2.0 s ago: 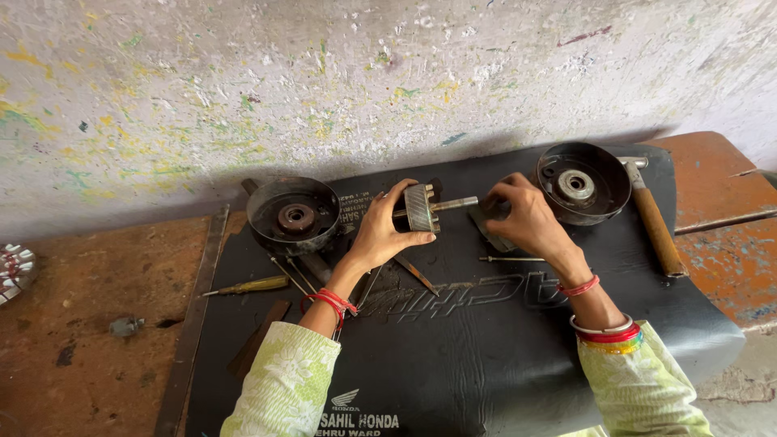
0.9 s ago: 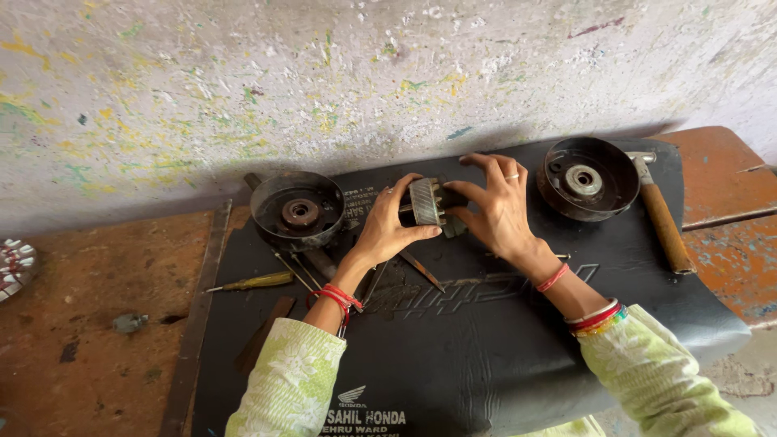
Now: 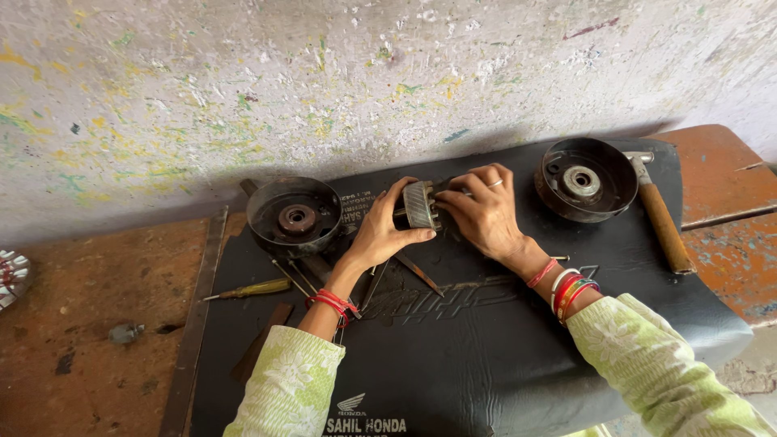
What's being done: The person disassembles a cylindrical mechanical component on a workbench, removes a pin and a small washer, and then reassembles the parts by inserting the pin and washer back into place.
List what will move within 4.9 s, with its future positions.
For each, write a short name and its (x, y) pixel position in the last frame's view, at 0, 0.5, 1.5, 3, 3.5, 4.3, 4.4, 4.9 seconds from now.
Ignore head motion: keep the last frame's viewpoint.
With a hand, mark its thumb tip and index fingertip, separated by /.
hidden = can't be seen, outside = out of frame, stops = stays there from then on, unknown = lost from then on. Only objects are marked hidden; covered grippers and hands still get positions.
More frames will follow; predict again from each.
cylindrical metal motor rotor with shaft: (419, 205) (421, 207) (433, 189) (421, 194) (419, 192) (419, 198) (418, 194) (411, 192)
small dark piece of sandpaper: (447, 198) (445, 210) (453, 195) (433, 211) (435, 210) (429, 220) (425, 216) (457, 208)
left hand: (436, 239)/(413, 180) (436, 241)/(417, 182) (418, 168)/(435, 170) (406, 175)/(418, 178) (402, 176)/(420, 176) (402, 175)/(420, 177) (402, 175)/(419, 178) (389, 172)/(411, 175)
right hand: (443, 206)/(445, 192) (448, 216)/(438, 201) (439, 201)/(452, 181) (426, 201)/(431, 202) (428, 200)/(427, 199) (428, 200)/(439, 208) (426, 213)/(442, 212) (466, 193)/(460, 218)

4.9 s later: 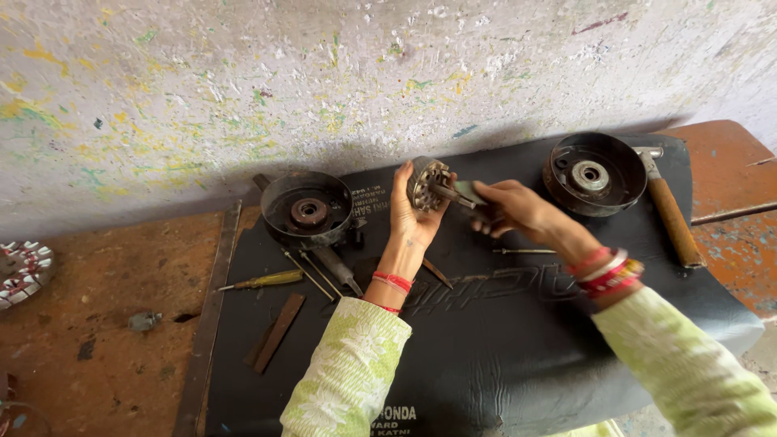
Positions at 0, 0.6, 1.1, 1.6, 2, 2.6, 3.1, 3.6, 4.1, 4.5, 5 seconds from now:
small dark piece of sandpaper: (472, 199) (493, 211) (491, 201) (487, 197) (493, 188) (460, 197) hidden hidden hidden hidden hidden
left hand: (406, 163)/(427, 167) (412, 166)/(427, 166) (420, 166)/(432, 167) (420, 167)/(434, 168) (420, 168)/(434, 168) (425, 167)/(431, 168) (426, 170)/(436, 169) (423, 168)/(431, 171) (422, 168)/(434, 171) (418, 168)/(432, 168) (414, 169)/(430, 170)
right hand: (482, 185)/(475, 209) (498, 185)/(510, 183) (481, 211)/(507, 198) (486, 209)/(482, 190) (506, 172)/(497, 173) (460, 184)/(467, 187) (455, 200)/(454, 186) (444, 208)/(456, 199) (450, 203)/(452, 199) (451, 211)/(447, 200) (457, 213)/(448, 198)

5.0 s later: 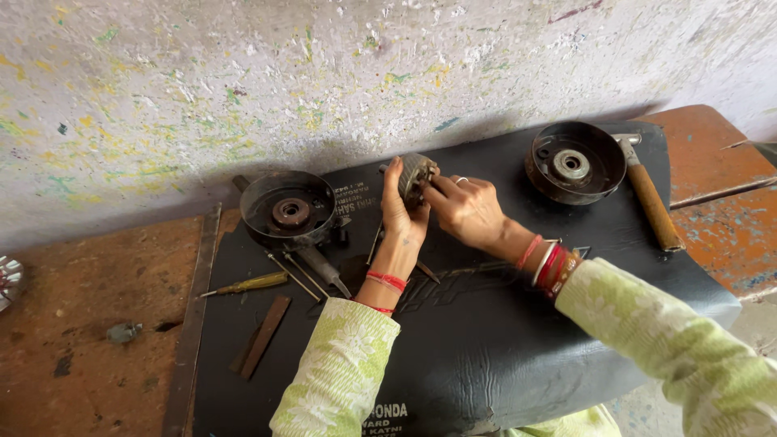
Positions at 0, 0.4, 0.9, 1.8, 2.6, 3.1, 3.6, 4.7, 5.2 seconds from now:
small dark piece of sandpaper: hidden (448, 200) (450, 198) hidden hidden hidden (473, 210) (455, 198) (446, 198)
left hand: (395, 162)/(412, 162) (407, 160)/(416, 163) (408, 161)/(418, 165) (402, 163)/(415, 162) (404, 164)/(419, 164) (404, 166)/(416, 166) (395, 162)/(411, 162) (409, 165)/(421, 165) (411, 165)/(426, 168)
right hand: (440, 205)/(430, 190) (434, 187)/(436, 179) (433, 183)/(434, 179) (429, 186)/(433, 176) (442, 208)/(434, 195) (442, 201)/(439, 193) (459, 191)/(455, 201) (440, 194)/(449, 192) (431, 199)/(435, 195)

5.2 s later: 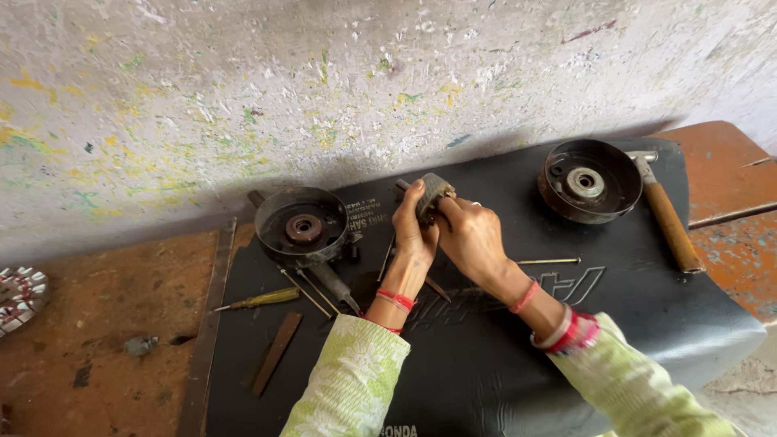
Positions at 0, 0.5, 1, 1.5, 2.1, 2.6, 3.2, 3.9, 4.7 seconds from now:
small dark piece of sandpaper: (454, 215) (446, 215) (455, 209) (458, 211) (464, 219) (464, 216) (464, 224) (461, 220) (462, 231)
right hand: (439, 216)/(443, 212) (440, 213)/(444, 211) (440, 207)/(444, 207) (441, 210)/(446, 214) (450, 216)/(454, 217) (451, 215)/(456, 214) (456, 203)/(449, 212) (448, 219)/(451, 209) (451, 230)/(455, 224)

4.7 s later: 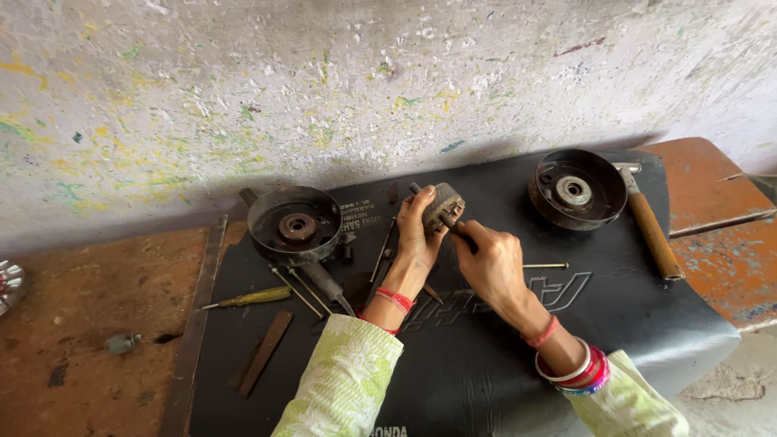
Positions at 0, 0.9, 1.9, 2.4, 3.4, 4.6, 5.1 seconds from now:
small dark piece of sandpaper: (466, 237) (463, 236) (461, 221) (456, 225) hidden (455, 215) (468, 228)
right hand: (455, 236)/(459, 230) (457, 236)/(456, 227) (446, 219)/(450, 213) (445, 220)/(448, 208) (449, 228)/(453, 220) (443, 217)/(447, 213) (454, 227)/(463, 225)

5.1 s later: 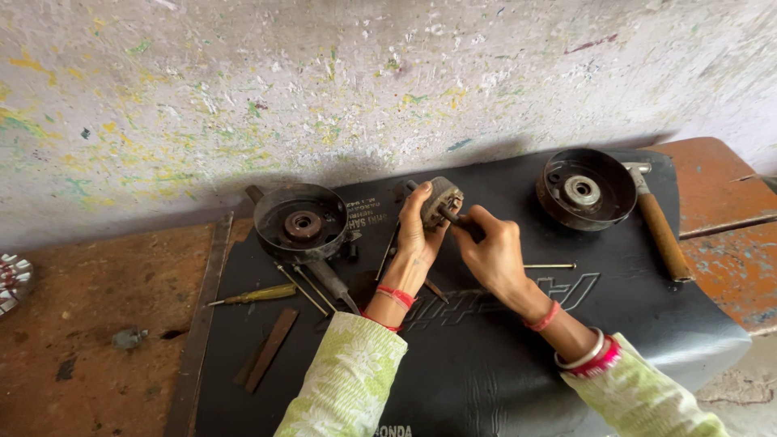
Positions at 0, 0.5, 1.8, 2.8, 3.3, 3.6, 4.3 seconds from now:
small dark piece of sandpaper: (470, 227) (471, 231) (454, 224) (453, 223) (454, 224) (471, 230) (475, 228)

